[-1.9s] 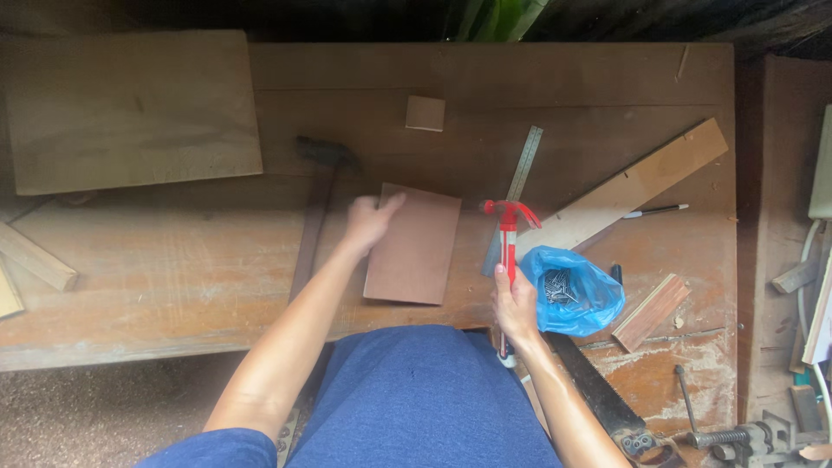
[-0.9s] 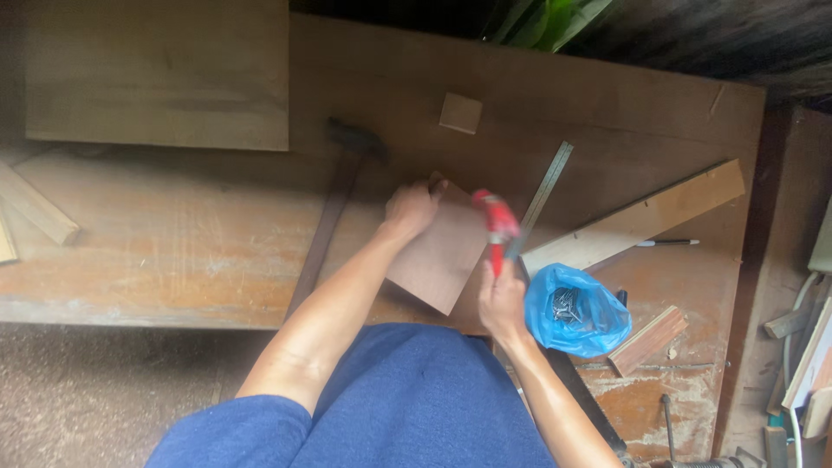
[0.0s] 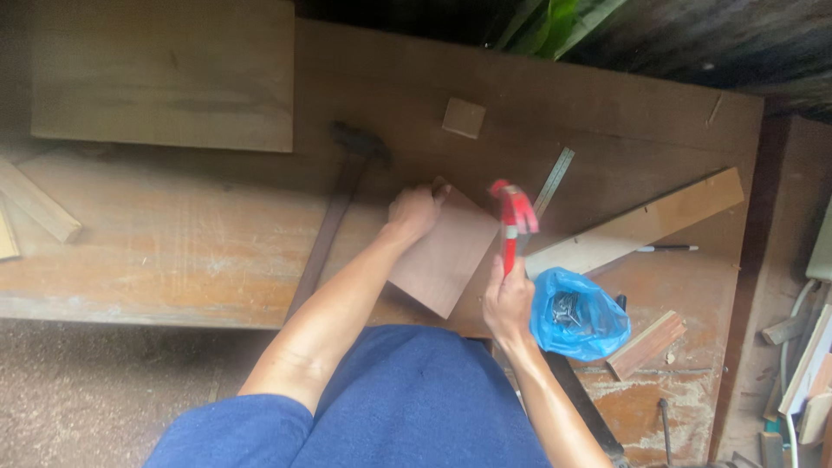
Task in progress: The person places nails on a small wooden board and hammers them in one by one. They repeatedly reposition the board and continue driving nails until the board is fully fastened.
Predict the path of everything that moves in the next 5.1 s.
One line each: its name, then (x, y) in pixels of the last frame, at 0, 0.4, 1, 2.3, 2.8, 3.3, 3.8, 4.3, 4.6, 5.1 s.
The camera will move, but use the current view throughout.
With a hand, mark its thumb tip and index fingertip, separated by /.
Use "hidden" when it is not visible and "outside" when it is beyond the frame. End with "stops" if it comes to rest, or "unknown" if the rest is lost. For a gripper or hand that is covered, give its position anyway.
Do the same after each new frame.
small rectangular plywood board: (441, 248) (441, 246) (437, 248) (439, 243) (439, 253) (440, 249) (438, 256) (441, 255) (436, 245) (452, 231)
red claw hammer: (510, 247) (505, 251) (499, 252) (503, 248) (479, 257) (481, 256) (499, 252) (501, 252) (514, 253) (557, 275)
left hand: (444, 189)/(435, 195) (444, 188)/(432, 198) (443, 190)/(434, 194) (441, 190)/(429, 207) (443, 190)/(428, 204) (441, 189)/(427, 205) (438, 189)/(426, 204) (438, 191)/(425, 207) (448, 193)/(429, 204) (478, 269)/(486, 264)
right hand: (496, 262)/(500, 254) (492, 265)/(495, 268) (486, 269)/(490, 269) (489, 264)/(492, 267) (473, 269)/(481, 274) (475, 271)/(482, 276) (487, 267)/(493, 266) (489, 269)/(497, 257) (503, 270)/(503, 274) (542, 281)/(533, 293)

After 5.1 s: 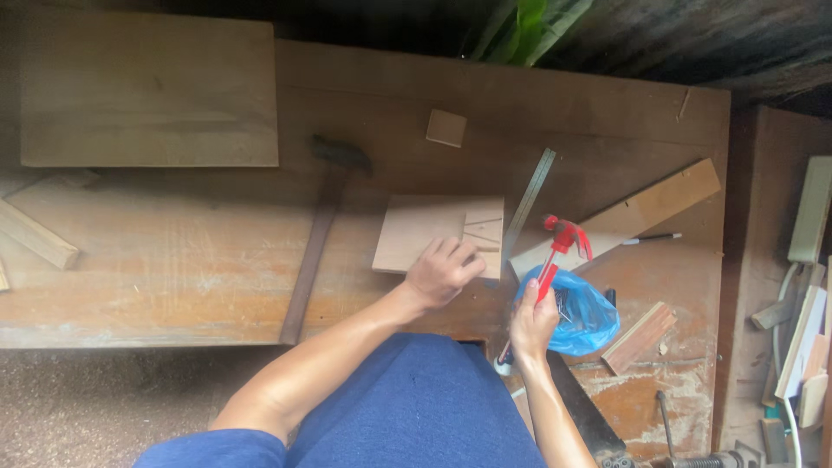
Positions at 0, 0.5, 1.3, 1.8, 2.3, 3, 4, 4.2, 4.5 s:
red claw hammer: (547, 274) (521, 272) (531, 268) (506, 277) (538, 258) (507, 283) (523, 283) stops
left hand: (467, 273)/(475, 268) (459, 254)/(459, 218) (458, 255)/(464, 228) (460, 263)/(464, 226) (457, 266)/(463, 232) (456, 264)/(461, 228) (457, 268)/(462, 217) (460, 265)/(459, 218) (464, 268)/(459, 221)
right hand: (533, 281)/(525, 294) (515, 278)/(508, 299) (523, 276)/(518, 293) (502, 286)/(504, 298) (531, 269)/(526, 286) (504, 289)/(506, 295) (516, 296)/(510, 299) stops

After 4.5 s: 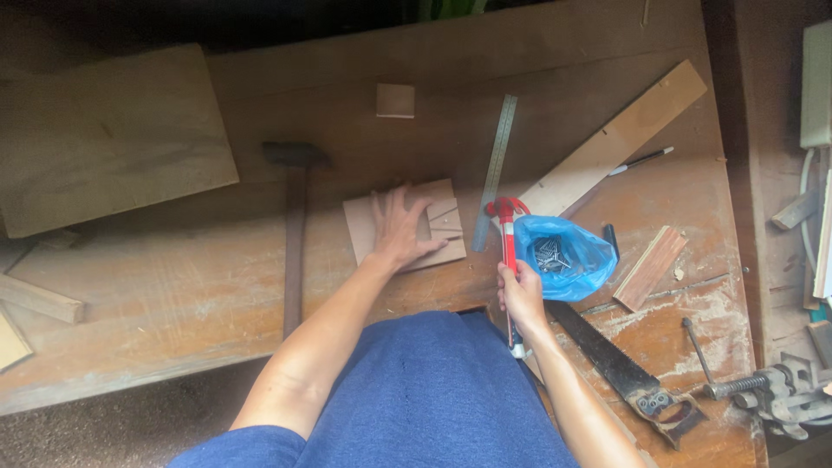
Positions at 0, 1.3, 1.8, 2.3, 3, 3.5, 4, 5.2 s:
red claw hammer: (508, 251) (485, 249) (450, 229) (447, 224) (461, 239) (464, 234) (464, 239) (447, 228)
left hand: (444, 246)/(429, 200) (396, 213)/(386, 213) (401, 204)/(384, 214) (398, 204)/(381, 218) (397, 196)/(385, 204) (402, 195)/(388, 203) (401, 198)/(385, 212) (396, 196)/(384, 205)
right hand: (500, 265)/(496, 268) (475, 259)/(482, 256) (444, 232)/(454, 249) (439, 226)/(450, 246) (452, 243)/(457, 250) (454, 241)/(457, 241) (452, 243)/(454, 233) (442, 233)/(452, 254)

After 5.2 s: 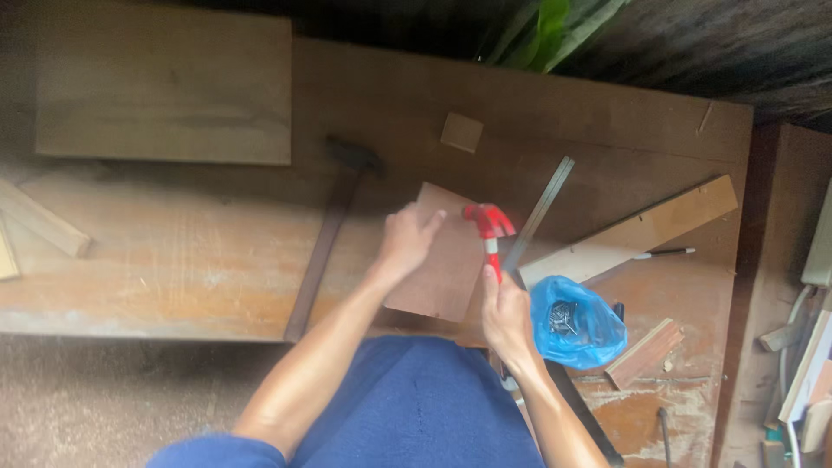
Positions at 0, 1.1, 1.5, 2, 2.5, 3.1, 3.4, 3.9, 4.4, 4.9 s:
small rectangular plywood board: (438, 252) (492, 255) (486, 253) (458, 244) (437, 242) (434, 238) (434, 239) (441, 247) (448, 254) (448, 261)
red claw hammer: (493, 261) (580, 265) (572, 268) (551, 262) (533, 278) (498, 265) (496, 264) (507, 270) (515, 278) (523, 274)
small square wooden block: (462, 133) (462, 133) (462, 133) (462, 133) (462, 133) (462, 133) (462, 133) (462, 133) (462, 133) (451, 176)
left hand: (444, 217)/(425, 221) (488, 238)/(472, 213) (480, 241)/(463, 210) (458, 263)/(448, 257) (448, 297)/(458, 272) (463, 278)/(472, 239) (463, 279)/(471, 239) (475, 281)/(475, 237) (446, 167)/(438, 131) (434, 200)/(438, 153)
right hand: (489, 266)/(489, 287) (516, 271)/(547, 282) (507, 276)/(538, 285) (512, 258)/(530, 263) (494, 282)/(516, 286) (469, 280)/(490, 262) (469, 281)/(491, 267) (478, 281)/(500, 257) (487, 284)/(508, 264) (491, 282)/(507, 269)

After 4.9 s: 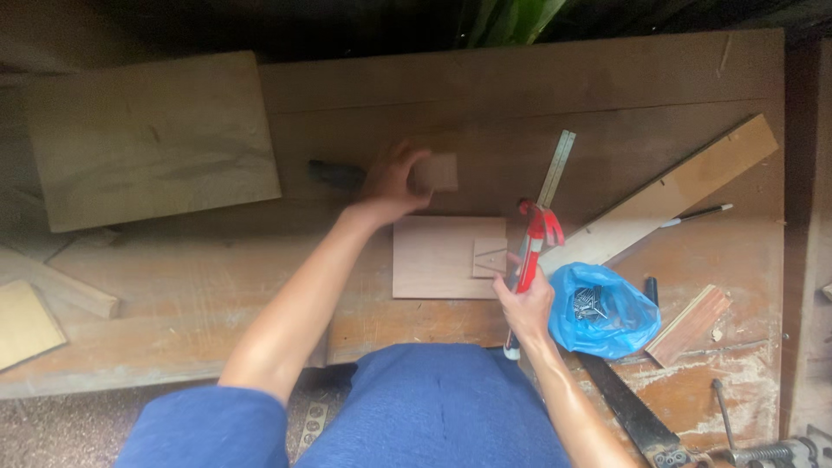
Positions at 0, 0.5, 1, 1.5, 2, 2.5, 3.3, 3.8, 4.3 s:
small rectangular plywood board: (450, 257) (444, 247) (459, 249) (459, 255) (448, 260) (446, 256) (435, 241) stops
red claw hammer: (529, 264) (480, 259) (519, 290) (506, 296) (447, 264) (448, 258) (440, 244) stops
small square wooden block: (437, 172) (400, 244) (414, 248) (416, 256) (408, 260) (406, 255) (394, 241) stops
left hand: (427, 198)/(425, 150) (396, 266)/(398, 230) (427, 273)/(393, 239) (416, 281)/(412, 232) (402, 284)/(402, 237) (397, 279)/(399, 235) (394, 267)/(394, 220) stops
right hand: (495, 276)/(512, 260) (461, 269)/(466, 261) (490, 286)/(499, 292) (481, 289)/(486, 293) (414, 278)/(431, 257) (412, 273)/(429, 253) (409, 258)/(427, 244) stops

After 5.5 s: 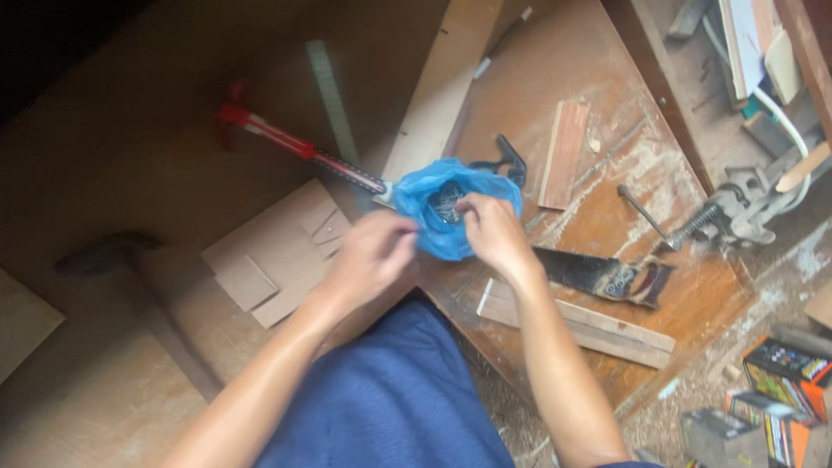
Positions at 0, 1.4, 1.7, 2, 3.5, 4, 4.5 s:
blue plastic bag of nails: (454, 207) (461, 205) (460, 202) (463, 200) (471, 220) (473, 210) (492, 203)
small metal nail: hidden hidden hidden hidden hidden (485, 218) (413, 232)
left hand: (408, 241)/(409, 230) (448, 223)/(440, 186) (458, 208)/(454, 190) (433, 196)/(431, 186) (445, 254)/(458, 232) (463, 200)/(464, 199) (409, 249)/(407, 232)
right hand: (470, 210)/(459, 203) (480, 204)/(479, 199) (491, 193)/(491, 182) (508, 176)/(510, 170) (473, 217)/(473, 212) (497, 224)/(494, 216) (419, 235)/(417, 228)

